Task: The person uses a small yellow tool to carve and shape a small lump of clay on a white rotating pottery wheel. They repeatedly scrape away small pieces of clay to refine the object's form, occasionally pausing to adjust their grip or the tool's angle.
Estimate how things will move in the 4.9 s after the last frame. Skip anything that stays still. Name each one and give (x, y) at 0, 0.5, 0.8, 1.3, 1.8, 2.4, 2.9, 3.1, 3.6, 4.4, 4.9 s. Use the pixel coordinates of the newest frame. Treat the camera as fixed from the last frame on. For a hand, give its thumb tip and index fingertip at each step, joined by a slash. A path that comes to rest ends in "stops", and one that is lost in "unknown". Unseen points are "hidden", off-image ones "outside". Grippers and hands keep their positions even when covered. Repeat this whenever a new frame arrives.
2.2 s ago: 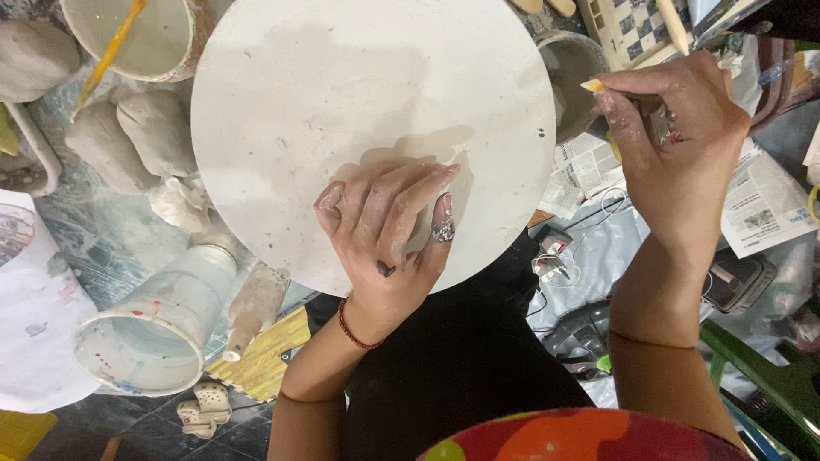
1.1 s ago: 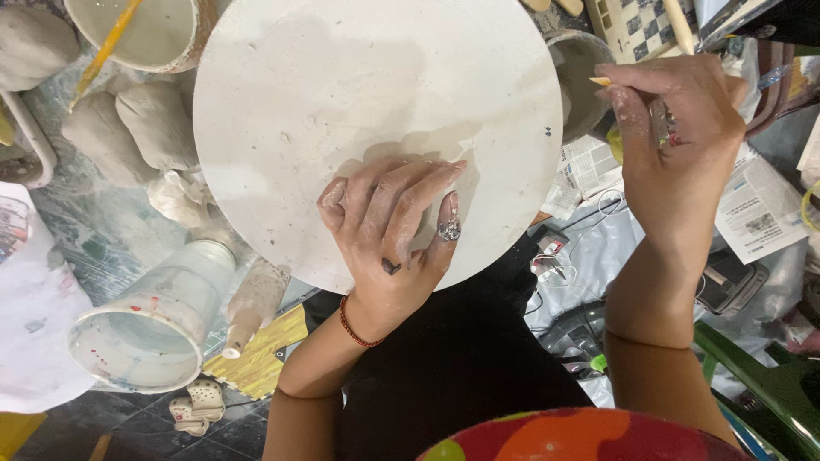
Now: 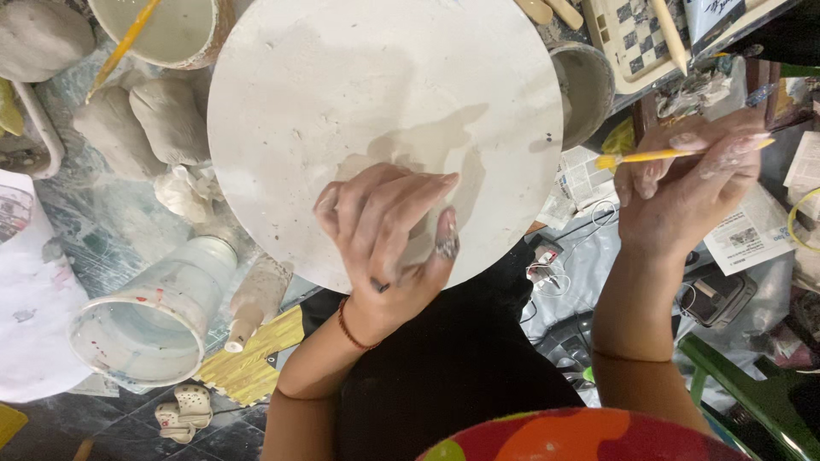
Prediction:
yellow sculpting tool: (679, 154) (627, 193) (532, 233) (528, 160) (465, 153) (478, 157) (461, 135) (463, 138) (460, 140) (458, 138) (470, 125)
small round grey clay lump: (420, 220) (388, 215) (387, 214) (381, 219) (383, 217) (383, 213) stops
left hand: (452, 204)/(450, 175) (409, 251)/(370, 186) (406, 248)/(348, 186) (412, 250)/(338, 187) (411, 252)/(347, 182) (410, 250)/(347, 182) (410, 247)/(349, 177) stops
right hand: (745, 144)/(669, 154) (638, 198)/(622, 185) (543, 220)/(565, 205) (510, 167)/(514, 142) (455, 157)/(456, 153) (451, 153)/(470, 140) (441, 143)/(456, 135) (444, 142)/(455, 131) (437, 146)/(448, 140) (435, 139)/(447, 135) (450, 122)/(456, 123)

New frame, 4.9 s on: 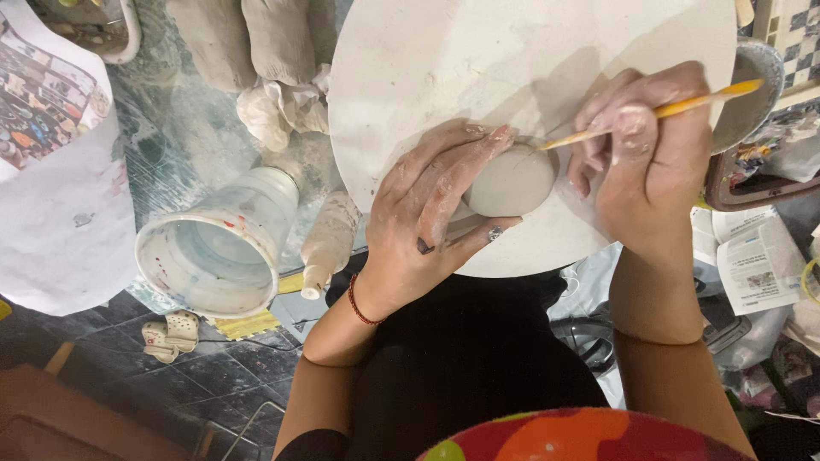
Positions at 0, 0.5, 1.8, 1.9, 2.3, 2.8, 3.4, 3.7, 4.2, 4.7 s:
yellow sculpting tool: (651, 115) (639, 179) (628, 227) (618, 224) (621, 242) (609, 253) (592, 269) (587, 271) (576, 275) (566, 281)
left hand: (516, 224)/(502, 138) (517, 225)/(501, 139) (518, 224)/(504, 137) (519, 226)/(504, 138) (518, 224)/(503, 138) (516, 225)/(505, 139) (517, 222)/(504, 137) (520, 223)/(506, 139) (515, 229)/(508, 155) (502, 229)/(504, 157)
right hand: (636, 107)/(623, 110) (621, 170)/(634, 159) (615, 220)/(604, 201) (593, 207)/(590, 197) (603, 226)/(608, 211) (591, 245)/(601, 235) (564, 250)/(580, 238) (572, 258)/(593, 249) (566, 264)/(580, 250) (549, 269)/(562, 260)

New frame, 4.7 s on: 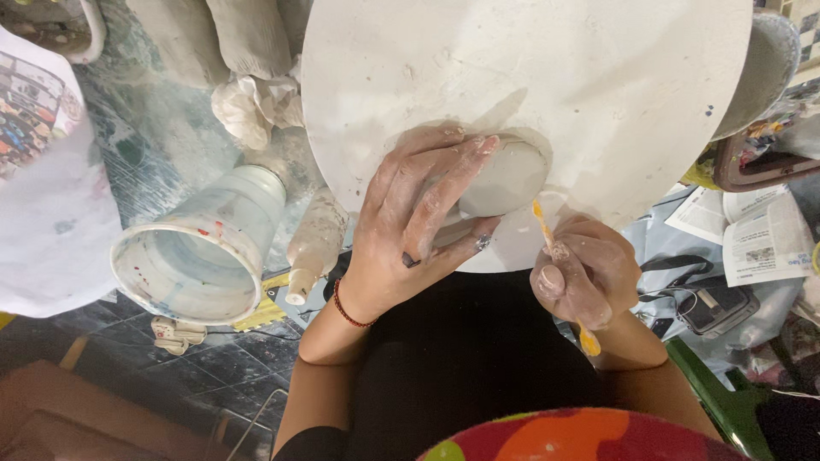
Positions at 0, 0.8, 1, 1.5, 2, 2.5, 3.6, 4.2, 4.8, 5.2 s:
yellow sculpting tool: (564, 275) (544, 285) (543, 287) (684, 250) (582, 271) (566, 247) (582, 252) (544, 270) (541, 282) (539, 282)
left hand: (495, 222)/(491, 148) (495, 223)/(491, 150) (492, 223)/(491, 148) (487, 235)/(479, 160) (513, 235)/(490, 138) (506, 233)/(499, 143) (510, 232)/(502, 144) (510, 232)/(496, 148) stops
right hand: (546, 263)/(559, 252) (525, 263)/(540, 258) (516, 270)/(535, 263) (706, 253)/(709, 209) (553, 254)/(567, 236) (543, 236)/(549, 226) (569, 235)/(566, 233) (526, 252)/(542, 246) (532, 264)/(545, 265) (522, 257)/(536, 255)

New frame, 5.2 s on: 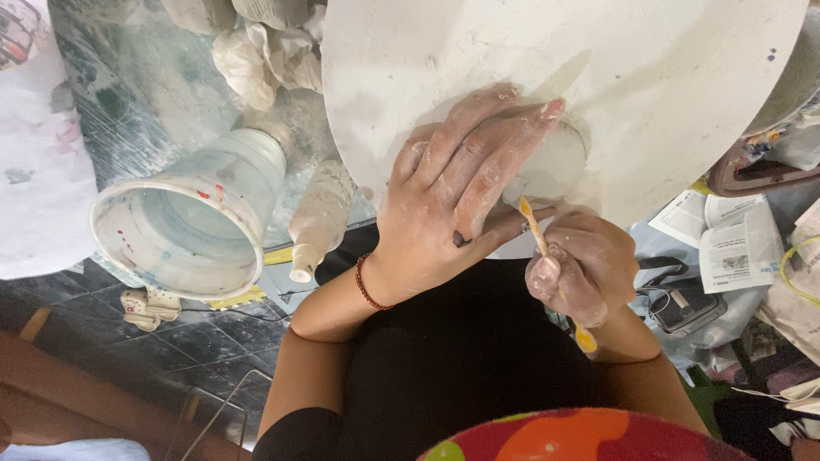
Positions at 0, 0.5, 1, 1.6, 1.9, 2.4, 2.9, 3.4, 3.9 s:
yellow sculpting tool: (555, 274) (563, 280) (594, 271) (534, 270) (534, 270) (550, 276) (525, 262) stops
left hand: (520, 217)/(537, 128) (534, 215)/(538, 128) (490, 225)/(505, 149) (514, 215)/(524, 154) (516, 218)/(523, 160) (517, 213)/(524, 159) (505, 210)/(520, 145) (496, 201)/(511, 151) (500, 203)/(511, 155)
right hand: (538, 246)/(554, 246) (551, 261)/(569, 261) (541, 275)/(549, 269) (518, 247)/(535, 246) (517, 238)/(534, 241) (527, 256)/(538, 252) (512, 235)/(526, 238) (512, 232)/(523, 242) (512, 241)/(527, 256)

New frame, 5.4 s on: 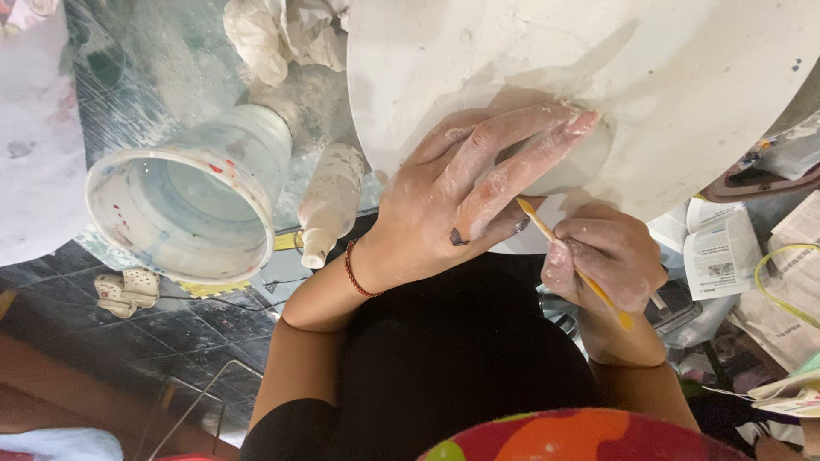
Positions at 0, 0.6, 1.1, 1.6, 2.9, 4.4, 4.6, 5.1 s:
yellow sculpting tool: (574, 262) (580, 260) (584, 254) (593, 258) (640, 249) (658, 187) (656, 188) (646, 186)
small round grey clay lump: (568, 152) (570, 149) (570, 150) (571, 152) (568, 152) (554, 131) stops
left hand: (517, 204)/(552, 145) (520, 199)/(562, 142) (526, 203)/(565, 146) (521, 198)/(564, 147) (526, 200)/(566, 130) (539, 188)/(568, 74) (540, 189)/(573, 78) (541, 184)/(583, 77)
right hand: (545, 234)/(557, 241) (555, 235)/(563, 235) (556, 225)/(566, 233) (556, 238)/(565, 239) (617, 227)/(646, 230) (628, 166)/(644, 172) (627, 177)/(663, 170) (604, 184)/(646, 179)

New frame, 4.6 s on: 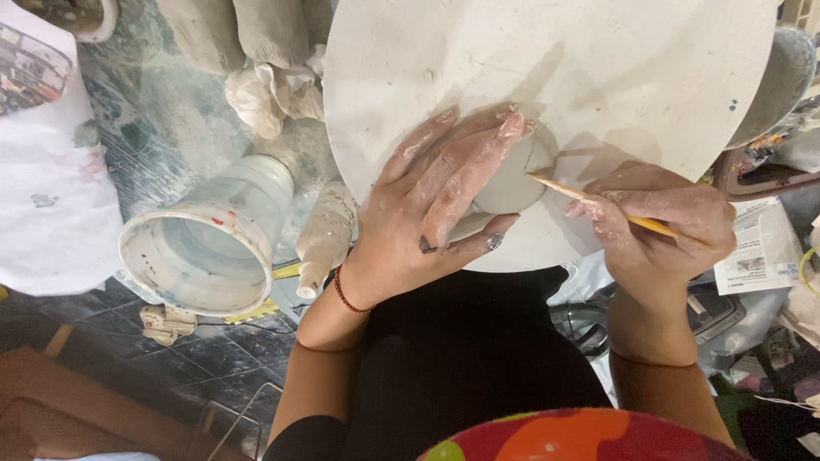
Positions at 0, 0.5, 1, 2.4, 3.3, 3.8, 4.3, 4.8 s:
yellow sculpting tool: (618, 211) (610, 209) (587, 198) (614, 227) (630, 213) (624, 216) (605, 226) (627, 191)
left hand: (510, 219)/(511, 130) (511, 214)/(519, 129) (510, 215)/(516, 134) (519, 219)/(517, 137) (508, 216)/(522, 144) (517, 225)/(529, 149) (509, 230)/(520, 204) (460, 149)/(467, 106)
right hand: (591, 203)/(622, 194) (573, 209)/(609, 203) (564, 195)/(584, 189) (599, 225)/(623, 220) (613, 201)/(634, 196) (600, 214)/(624, 207) (560, 236)/(590, 214) (604, 188)/(633, 185)

